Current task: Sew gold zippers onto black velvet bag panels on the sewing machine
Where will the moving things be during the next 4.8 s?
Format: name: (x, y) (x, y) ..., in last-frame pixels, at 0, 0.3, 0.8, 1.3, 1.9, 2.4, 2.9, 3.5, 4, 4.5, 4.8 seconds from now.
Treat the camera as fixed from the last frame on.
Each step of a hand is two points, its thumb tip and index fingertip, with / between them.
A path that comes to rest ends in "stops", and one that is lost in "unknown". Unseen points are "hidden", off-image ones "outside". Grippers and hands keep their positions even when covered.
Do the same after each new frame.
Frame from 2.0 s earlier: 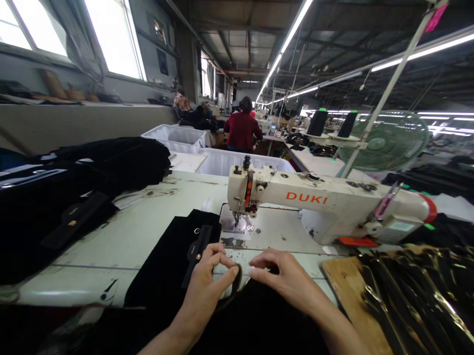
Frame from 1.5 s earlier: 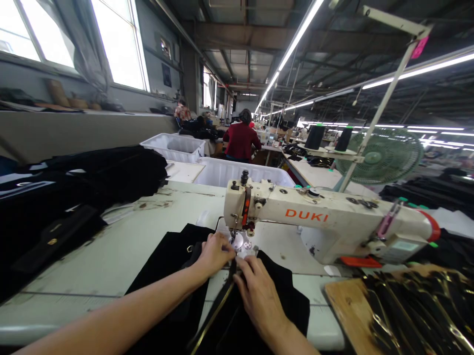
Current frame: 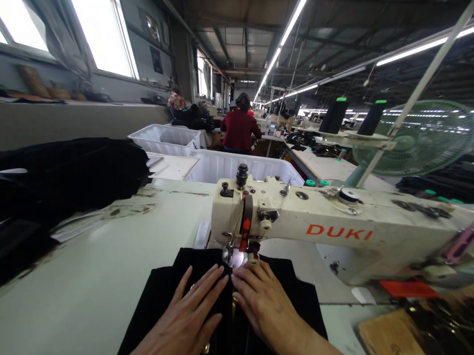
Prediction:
black velvet panel with leather trim and gold ring: (172, 301) (173, 296) (174, 295) (174, 296) (176, 285) (176, 280) (178, 280) (177, 280) (179, 279) (173, 320) (174, 302)
black velvet panel with gold zipper: (276, 314) (275, 311) (274, 310) (274, 310) (273, 299) (270, 294) (271, 292) (271, 293) (271, 293) (276, 326) (277, 343)
left hand: (215, 316)/(233, 279) (218, 312)/(234, 274) (218, 309)/(235, 273) (216, 313)/(236, 274) (216, 299)/(233, 266) (214, 293)/(230, 264) (215, 292)/(232, 263) (215, 291)/(234, 263) (217, 288)/(236, 263) outside outside/(196, 318)
right hand: (235, 292)/(226, 279) (236, 292)/(228, 279) (237, 290)/(230, 281) (237, 291)/(229, 278) (235, 279)/(226, 267) (237, 277)/(227, 263) (244, 277)/(230, 263) (243, 277)/(230, 263) (240, 275)/(227, 263) (259, 334)/(240, 286) outside

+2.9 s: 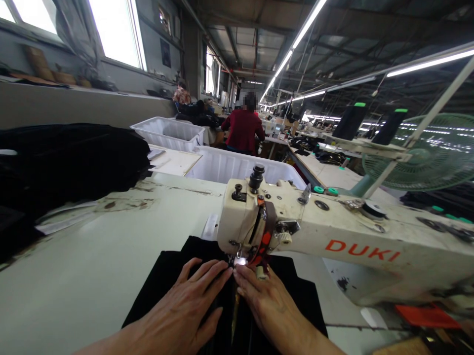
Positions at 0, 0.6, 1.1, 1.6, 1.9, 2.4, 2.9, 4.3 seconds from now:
black velvet panel with leather trim and gold ring: (173, 289) (173, 290) (175, 288) (165, 340) (166, 330) outside outside outside
black velvet panel with gold zipper: (277, 310) (277, 311) (277, 311) (284, 353) outside outside outside outside
left hand: (213, 305)/(234, 273) (214, 304)/(237, 274) (216, 300)/(239, 274) outside outside/(194, 340) outside outside outside
right hand: (246, 290)/(232, 273) (245, 289)/(232, 273) (243, 287)/(229, 272) outside/(244, 301) outside outside outside outside

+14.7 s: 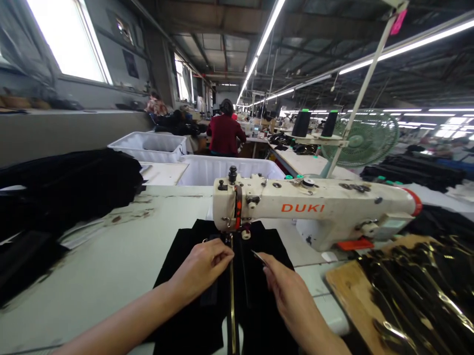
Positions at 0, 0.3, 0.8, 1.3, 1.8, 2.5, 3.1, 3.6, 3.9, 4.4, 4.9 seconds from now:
small thread snips: (261, 259) (246, 259) hidden hidden hidden hidden hidden hidden hidden hidden hidden
left hand: (230, 256)/(234, 262) (232, 256)/(236, 262) (224, 240)/(221, 243) (223, 240)/(224, 242) stops
right hand: (267, 268)/(260, 269) (247, 262)/(254, 267) unknown

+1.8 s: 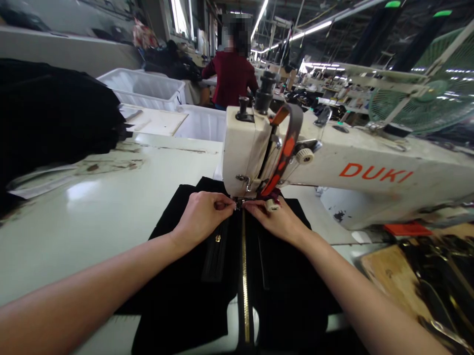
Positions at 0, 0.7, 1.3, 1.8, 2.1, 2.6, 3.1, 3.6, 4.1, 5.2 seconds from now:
right hand: (248, 207)/(243, 210) (251, 202)/(259, 208) (245, 206)/(246, 207) (263, 198)/(262, 201) (257, 200)/(261, 209) (244, 210)/(241, 210) (243, 209)/(238, 206) (242, 209)/(237, 205) (242, 208)/(240, 206) (245, 208)/(242, 206)

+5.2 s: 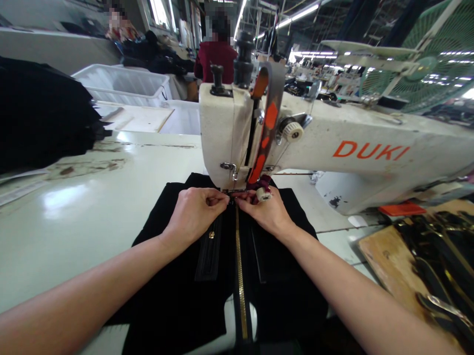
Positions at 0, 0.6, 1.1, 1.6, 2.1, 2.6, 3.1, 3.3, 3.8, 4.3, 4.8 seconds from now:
black velvet panel with leather trim and gold ring: (175, 256) (175, 256) (178, 256) (180, 246) (179, 284) (172, 285) (173, 289) (172, 289) (171, 287) (173, 266) (164, 258)
black velvet panel with gold zipper: (277, 261) (277, 261) (277, 261) (280, 246) (293, 270) (294, 271) (300, 282) (298, 278) (298, 273) (290, 257) (283, 246)
left hand: (228, 198)/(227, 202) (228, 199)/(227, 201) (233, 206)/(228, 199) (238, 244)/(245, 214) (238, 325)/(250, 273) (230, 305)/(246, 261) (233, 296)/(244, 260) (233, 296)/(246, 260) (238, 300)/(247, 263) (236, 278)/(247, 247) (225, 259)/(226, 231)
right hand: (238, 201)/(235, 199) (237, 200)/(235, 200) (244, 195)/(249, 196) (257, 192)/(257, 193) (259, 246)/(251, 228) (242, 244)/(246, 234) (236, 246)/(245, 245) (243, 247)/(247, 237) (242, 242)/(251, 237) (251, 242)/(232, 227) (249, 242)/(234, 225)

